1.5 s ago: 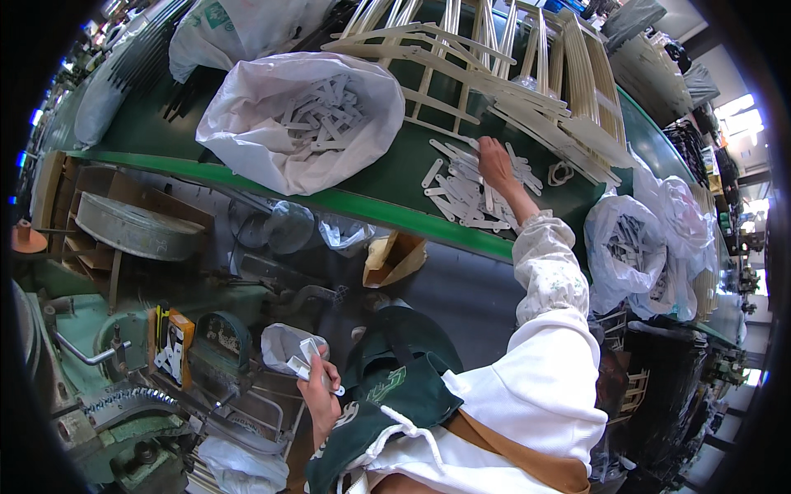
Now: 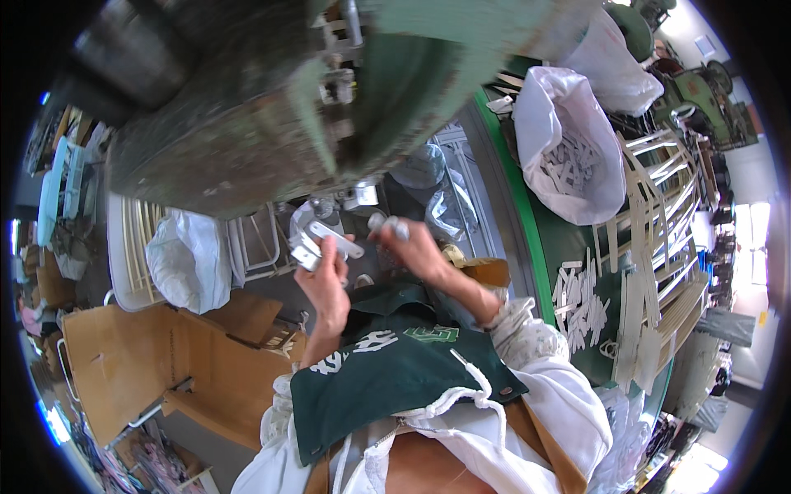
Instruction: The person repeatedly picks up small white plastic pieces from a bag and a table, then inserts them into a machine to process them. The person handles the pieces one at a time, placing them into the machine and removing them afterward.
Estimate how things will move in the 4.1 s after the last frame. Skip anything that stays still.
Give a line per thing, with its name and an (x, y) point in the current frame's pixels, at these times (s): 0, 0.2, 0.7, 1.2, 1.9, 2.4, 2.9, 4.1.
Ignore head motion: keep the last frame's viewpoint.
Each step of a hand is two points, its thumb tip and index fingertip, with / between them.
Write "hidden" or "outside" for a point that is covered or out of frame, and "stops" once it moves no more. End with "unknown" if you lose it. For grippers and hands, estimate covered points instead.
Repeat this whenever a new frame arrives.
bunch of white bracket pieces: (307, 252) (281, 247) (289, 216) (286, 253) (313, 267) (330, 301) (330, 313) (280, 209)
bunch of flat white strips: (391, 227) (389, 187) (395, 183) (401, 178) (367, 197) (354, 235) (355, 237) (350, 207)
flat white strip with holes: (336, 240) (316, 240) (322, 221) (319, 222) (319, 222) (319, 222) (319, 222) (325, 209)
white bracket piece: hidden hidden hidden hidden hidden (339, 262) (336, 282) (301, 205)
left hand: (329, 237)/(336, 236) (312, 233)/(316, 228) (319, 211)/(325, 210) (289, 255)/(301, 235) (310, 258)/(336, 260) (338, 275)/(351, 272) (324, 281)/(342, 272) (298, 203)/(295, 210)
right hand: (380, 229)/(380, 242) (358, 182)/(356, 173) (351, 173)/(351, 167) (351, 174)/(350, 178) (343, 222)/(339, 205) (343, 255)/(344, 241) (336, 258)/(338, 248) (330, 223)/(341, 233)

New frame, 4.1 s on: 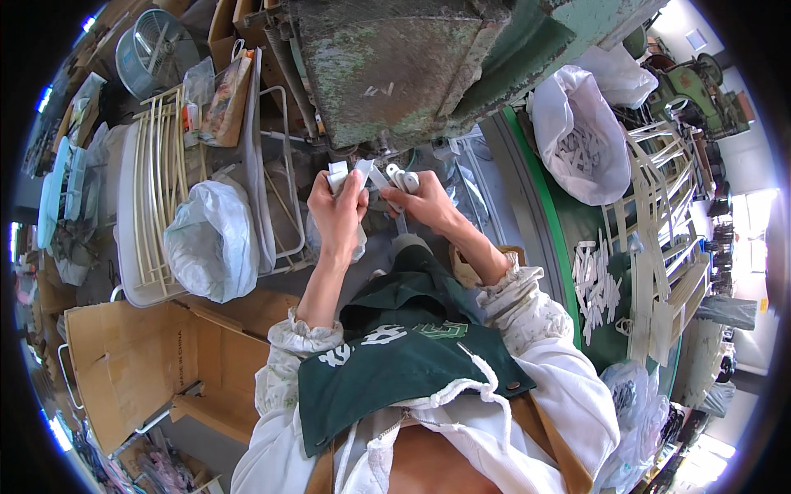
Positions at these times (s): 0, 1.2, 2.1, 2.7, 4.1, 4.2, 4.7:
bunch of white bracket pieces: (337, 178) (329, 180) (350, 195) (358, 211) (338, 228) (339, 219) (340, 198)
bunch of flat white strips: (403, 179) (419, 176) (403, 172) (432, 159) (443, 159) stops
left hand: (357, 171)/(353, 179) (355, 179)/(355, 185) (372, 180)/(374, 187) (370, 196)/(371, 198) (348, 223)/(354, 215) (348, 212)/(353, 206) (356, 191)/(358, 188)
right hand: (384, 194)/(393, 205) (393, 188)/(397, 202) (386, 179)/(385, 174) (388, 155)/(391, 149) (394, 147)/(393, 138) (396, 146)/(396, 137) (378, 168)/(390, 169)

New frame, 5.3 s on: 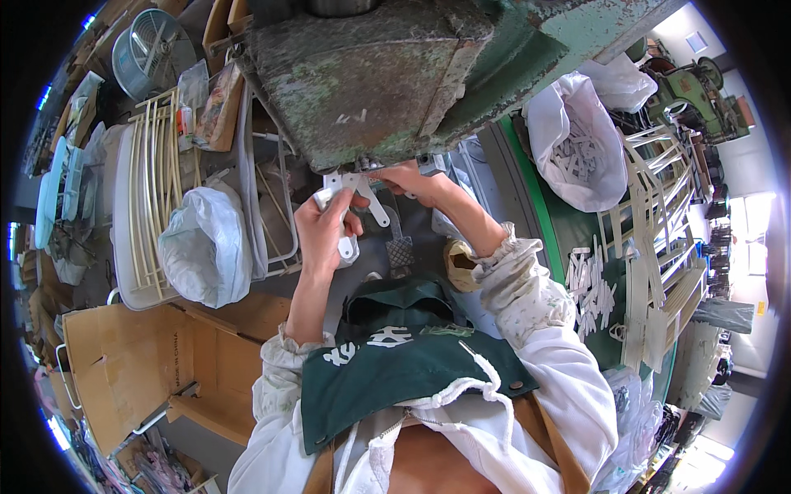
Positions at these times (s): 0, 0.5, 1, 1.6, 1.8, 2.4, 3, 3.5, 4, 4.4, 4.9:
bunch of white bracket pieces: (331, 200) (334, 209) (329, 206) (314, 226) (314, 230) (316, 227) (370, 264) (399, 260) (402, 267) (376, 275) (332, 228)
bunch of flat white strips: (429, 164) (397, 168) (404, 196) (405, 195) (405, 198) (409, 196) (449, 230) (474, 221) (471, 237) (456, 221) (429, 200)
white bracket piece: (350, 185) (351, 194) (350, 194) (337, 204) (339, 209) (341, 205) (400, 237) (427, 237) (428, 243) (401, 252) (357, 201)
left hand: (346, 190)/(354, 194) (346, 202)/(352, 213) (343, 202)/(348, 210) (326, 220)/(335, 226) (328, 227)/(335, 230) (330, 223)/(338, 225) (387, 263)/(386, 262) (418, 263)/(420, 268) (420, 267)/(419, 268) (393, 271)/(397, 273) (347, 223)/(356, 236)
right hand: (367, 174)/(378, 180) (368, 173)/(383, 179) (381, 207)/(385, 218) (381, 205)/(382, 214) (382, 206)/(383, 214) (389, 200)/(392, 196) (408, 238)/(409, 228) (447, 224)/(436, 219) (435, 252)/(436, 238) (430, 216)/(416, 227) (407, 203)/(407, 193)

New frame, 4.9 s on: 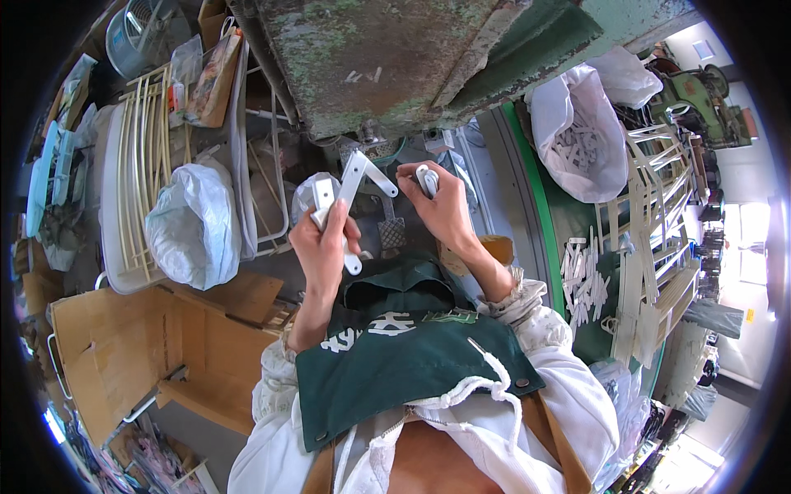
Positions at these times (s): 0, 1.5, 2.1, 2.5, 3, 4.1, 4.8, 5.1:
bunch of white bracket pieces: (324, 207) (213, 159) (214, 149) (336, 232) (326, 235) (321, 202) (299, 241) (327, 211)
bunch of flat white strips: (426, 180) (447, 176) (423, 154) (405, 164) (404, 160) (397, 174) (543, 173) (489, 157)
flat white strip with holes: (379, 179) (379, 179) (379, 179) (374, 174) (375, 172) (369, 171) (531, 149) hidden
white bracket piece: (351, 179) (215, 141) hidden hidden hidden hidden hidden hidden
white bracket piece: hidden hidden hidden (336, 187) (328, 190) (341, 170) (505, 124) hidden
left hand: (340, 202)/(349, 216) (228, 153)/(223, 157) (225, 139)/(224, 140) (334, 200)/(355, 199) (333, 212)/(344, 223) (330, 178)/(338, 189) (298, 205)/(312, 214) (349, 200)/(346, 205)
right hand: (403, 183)/(403, 172) (423, 178)/(430, 171) (413, 160)/(415, 162) (382, 173)/(383, 169) (378, 174)/(389, 173) (375, 180)/(377, 194) (528, 154)/(517, 163) (486, 160)/(484, 149)

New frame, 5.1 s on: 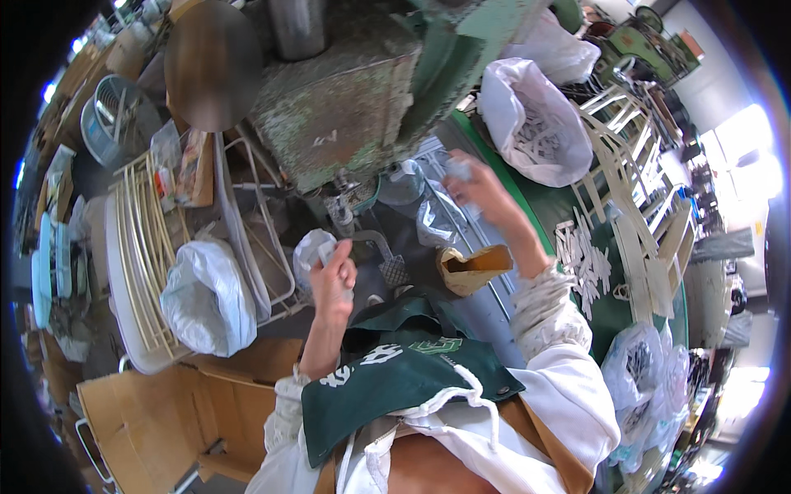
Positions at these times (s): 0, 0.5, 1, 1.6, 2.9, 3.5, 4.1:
bunch of white bracket pieces: (329, 256) (333, 220) (330, 236) (316, 244) (333, 217) (384, 172) hidden
bunch of flat white strips: (459, 172) (385, 215) (410, 178) (401, 178) (389, 209) (436, 192) (389, 203)
flat white strip with holes: hidden (358, 210) (351, 224) (351, 224) (362, 217) (403, 185) hidden
left hand: (345, 242)/(344, 247) (347, 204)/(351, 214) (335, 228)/(346, 228) (321, 251)/(319, 243) (332, 223)/(336, 234) (306, 234)/(321, 233) (362, 216)/(371, 220)
right hand: (456, 176)/(452, 166) (367, 222)/(357, 220) (353, 180)/(353, 178) (348, 200)/(351, 193) (367, 219)/(369, 227) (423, 185)/(419, 192) (375, 211)/(372, 209)

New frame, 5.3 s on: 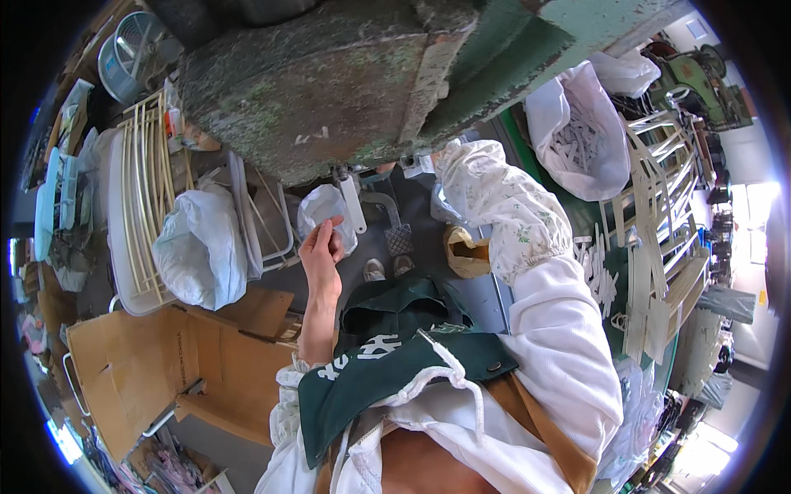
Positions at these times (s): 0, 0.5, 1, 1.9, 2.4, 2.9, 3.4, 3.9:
bunch of flat white strips: (419, 163) (425, 147) hidden hidden hidden (428, 159) (418, 206) (383, 207)
bunch of white bracket pieces: hidden hidden hidden hidden (201, 257) (307, 227) (283, 245) (295, 210)
white bracket piece: hidden hidden hidden hidden hidden (335, 217) (353, 203) (334, 198)
left hand: (325, 220)/(339, 218) (310, 235)/(324, 230) (186, 269)/(181, 265) (209, 249)/(202, 246) (213, 247)/(224, 244) (324, 223)/(344, 228) (324, 227)/(321, 217) (324, 207)/(330, 205)
right hand: (381, 125)/(381, 119) (413, 130)/(412, 124) (370, 162)/(366, 155) (400, 153)/(394, 144) (402, 157)/(396, 146) (353, 175)/(353, 158) (378, 209)/(375, 214) (354, 214)/(356, 214)

